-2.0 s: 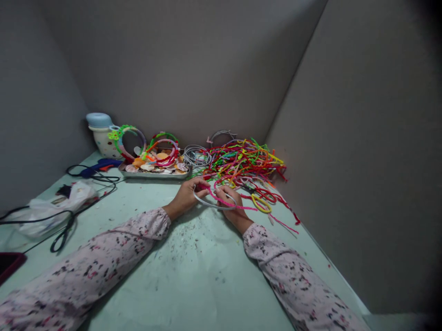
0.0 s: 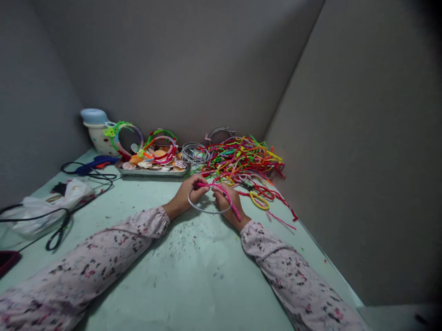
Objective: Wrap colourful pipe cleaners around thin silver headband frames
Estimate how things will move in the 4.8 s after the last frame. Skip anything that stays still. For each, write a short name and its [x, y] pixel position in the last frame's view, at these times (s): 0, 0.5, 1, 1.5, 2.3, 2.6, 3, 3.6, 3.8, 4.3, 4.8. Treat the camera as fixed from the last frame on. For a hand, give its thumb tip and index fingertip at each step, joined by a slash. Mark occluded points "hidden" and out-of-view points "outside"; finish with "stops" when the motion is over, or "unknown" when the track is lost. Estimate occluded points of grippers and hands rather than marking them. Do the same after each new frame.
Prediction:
thin silver headband frame: [209, 212] [208, 212] [208, 203] [210, 197] [209, 208] [212, 208] [211, 208] [208, 206] [207, 206] [206, 207] [209, 210]
pink pipe cleaner: [225, 194] [226, 192] [227, 190] [228, 183] [223, 175] stops
right hand: [215, 190]/[212, 192] [214, 188]/[211, 191] [214, 189]/[211, 185] [212, 191]/[212, 177] [215, 188]/[212, 190] stops

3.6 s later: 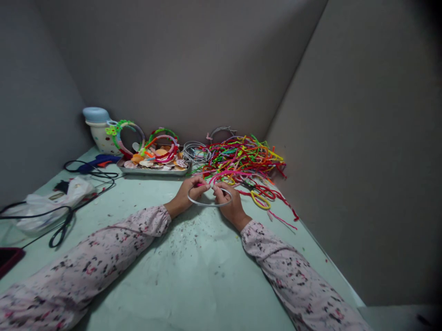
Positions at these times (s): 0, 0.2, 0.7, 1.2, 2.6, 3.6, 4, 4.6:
pink pipe cleaner: [224, 173] [223, 174] [222, 175] [222, 174] [221, 178] [219, 179] [218, 180] [216, 182]
left hand: [211, 186]/[206, 189] [210, 186]/[205, 190] [208, 186]/[205, 189] [210, 186]/[208, 184] [211, 187]/[211, 184] stops

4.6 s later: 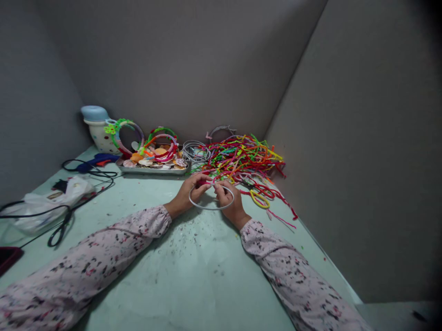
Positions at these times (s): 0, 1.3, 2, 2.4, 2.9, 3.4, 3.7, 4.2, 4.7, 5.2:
pink pipe cleaner: [215, 181] [212, 189] [212, 191] [211, 197] [211, 192] [210, 197] [210, 197] [212, 196] [212, 198] [213, 204]
left hand: [211, 185]/[212, 182] [209, 185]/[210, 186] [209, 185]/[208, 189] [209, 186]/[205, 191] [209, 182]/[206, 189] [209, 183]/[204, 192] [209, 183]/[205, 191] [209, 186]/[210, 188] stops

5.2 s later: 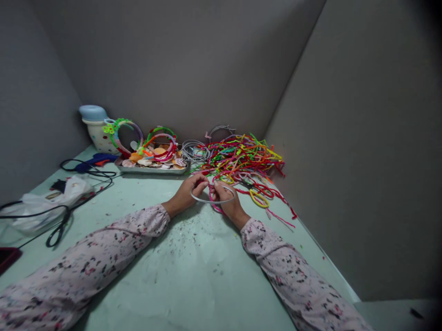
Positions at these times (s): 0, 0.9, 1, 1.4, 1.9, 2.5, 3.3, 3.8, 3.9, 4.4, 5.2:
pink pipe cleaner: [212, 203] [217, 208] [217, 208] [218, 208] [218, 209] [219, 207] [220, 201] [222, 202] [222, 202] [222, 198] [221, 190]

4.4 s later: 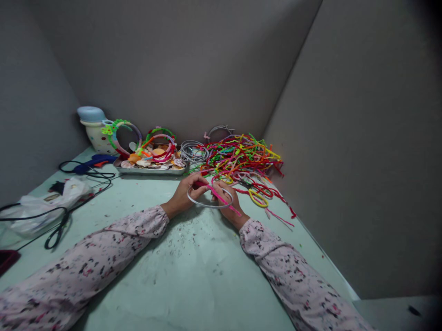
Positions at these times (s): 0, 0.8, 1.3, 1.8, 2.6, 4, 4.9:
pink pipe cleaner: [221, 198] [220, 191] [222, 189] [221, 188] [220, 184] [214, 172] [214, 172]

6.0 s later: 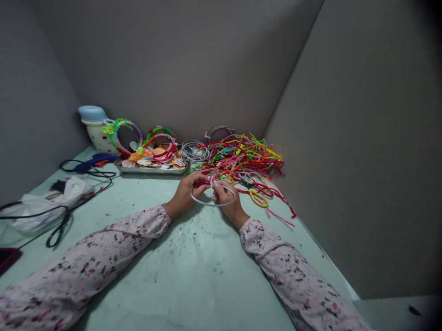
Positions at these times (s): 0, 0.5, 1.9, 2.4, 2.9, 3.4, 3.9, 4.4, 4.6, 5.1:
pink pipe cleaner: [215, 171] [215, 171] [215, 172] [217, 175] [217, 177] [215, 178] [215, 179] [211, 187] stops

